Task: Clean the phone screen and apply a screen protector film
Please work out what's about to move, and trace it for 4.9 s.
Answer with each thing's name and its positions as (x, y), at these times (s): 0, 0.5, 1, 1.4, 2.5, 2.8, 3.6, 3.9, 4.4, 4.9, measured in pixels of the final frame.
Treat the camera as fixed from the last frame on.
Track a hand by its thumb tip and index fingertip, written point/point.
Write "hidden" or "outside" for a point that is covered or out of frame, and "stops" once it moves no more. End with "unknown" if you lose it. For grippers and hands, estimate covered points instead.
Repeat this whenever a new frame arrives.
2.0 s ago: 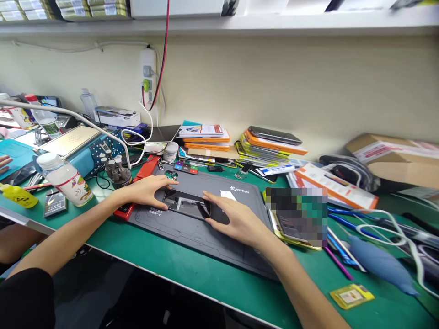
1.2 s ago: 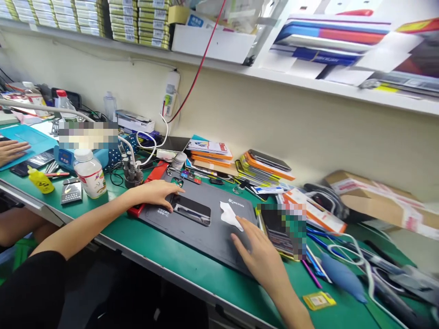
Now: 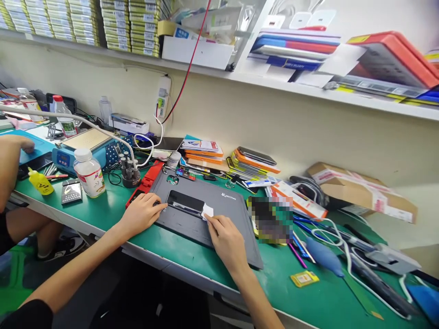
white cleaning wipe: (208, 211) (206, 211) (205, 207) (205, 210) (203, 203) (206, 211) (205, 206) (203, 202) (200, 199) (201, 204)
right hand: (211, 222)/(202, 216) (213, 227)/(202, 216) (211, 221)/(201, 214) (211, 221)/(202, 214) (207, 210)/(202, 207) (209, 218)/(204, 212) (206, 216)/(202, 209) (205, 214)/(199, 206) (204, 210)/(199, 204) (204, 215)/(198, 207)

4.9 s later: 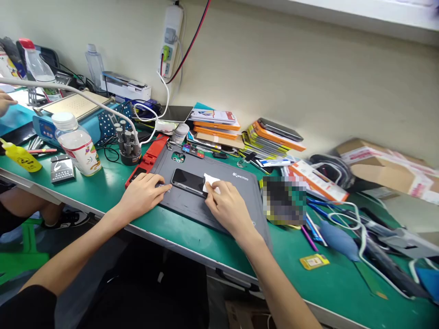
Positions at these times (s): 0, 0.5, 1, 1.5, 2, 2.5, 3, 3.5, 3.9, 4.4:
white cleaning wipe: (210, 184) (211, 190) (204, 180) (210, 191) (208, 187) (208, 188) (195, 183) (211, 193) (180, 174) (199, 179)
right hand: (210, 195)/(203, 186) (210, 197)/(202, 192) (205, 191)/(203, 196) (210, 197)/(204, 199) (211, 192)/(208, 196) (211, 199)/(202, 195) (191, 198)/(184, 191) (210, 204)/(202, 197) (176, 184)/(176, 180) (194, 187)/(193, 186)

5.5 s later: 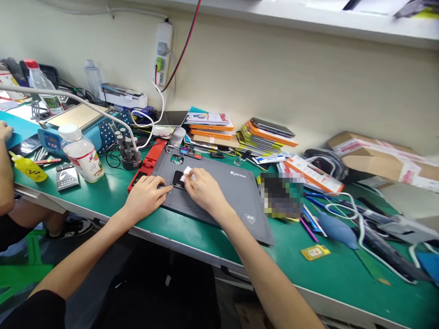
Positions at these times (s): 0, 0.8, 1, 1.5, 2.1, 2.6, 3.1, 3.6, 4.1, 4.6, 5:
white cleaning wipe: (187, 174) (195, 173) (188, 171) (190, 172) (193, 173) (193, 173) (191, 173) (195, 175) (196, 182) (200, 184) (224, 186)
right hand: (189, 177)/(188, 181) (192, 178)/(191, 182) (189, 177)/(188, 179) (189, 175)/(187, 180) (191, 176)/(195, 178) (190, 177)/(196, 179) (187, 177)/(198, 180) (192, 179)/(199, 180) (194, 190)/(194, 178) (197, 192)/(197, 179) (227, 187)/(225, 188)

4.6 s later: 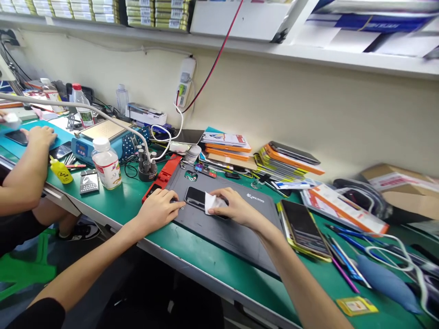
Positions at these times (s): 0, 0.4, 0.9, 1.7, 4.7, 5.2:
white cleaning wipe: (212, 203) (237, 209) (246, 206) stops
left hand: (176, 207)/(183, 204) (178, 208)/(185, 205) (175, 203)/(178, 207) (162, 219)/(166, 225) unknown
right hand: (208, 210)/(209, 197) (241, 210)/(239, 211) (255, 212)/(244, 199) (231, 221)/(221, 220) unknown

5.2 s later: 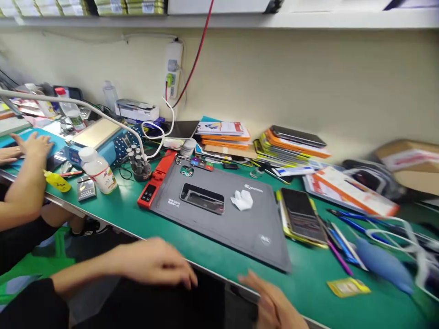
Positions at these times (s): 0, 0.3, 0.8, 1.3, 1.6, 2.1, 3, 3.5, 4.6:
white cleaning wipe: (242, 200) (242, 200) (242, 200) (242, 200) (240, 198) (240, 199) (221, 202) (222, 206) (226, 209)
left hand: (183, 279)/(193, 281) (192, 198)/(193, 184) (190, 199)/(195, 188) (186, 199)/(192, 187) (187, 198)/(192, 186) (189, 198)/(194, 186) (190, 199)/(191, 187) (191, 198)/(190, 187) (187, 198)/(186, 186)
right hand: (254, 279)/(250, 262) (233, 205)/(228, 194) (232, 199)/(224, 192) (232, 199)/(224, 189) (248, 200)/(243, 189) (243, 201)/(241, 202) (223, 214)/(216, 198) (223, 214)/(216, 200) (235, 212)/(229, 208)

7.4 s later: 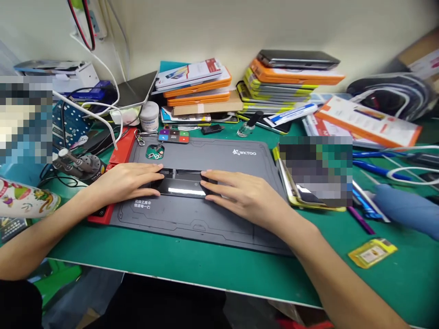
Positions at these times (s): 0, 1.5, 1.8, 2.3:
right hand: (210, 194)/(202, 185) (209, 199)/(193, 184) (209, 198)/(196, 185) (209, 197)/(192, 187)

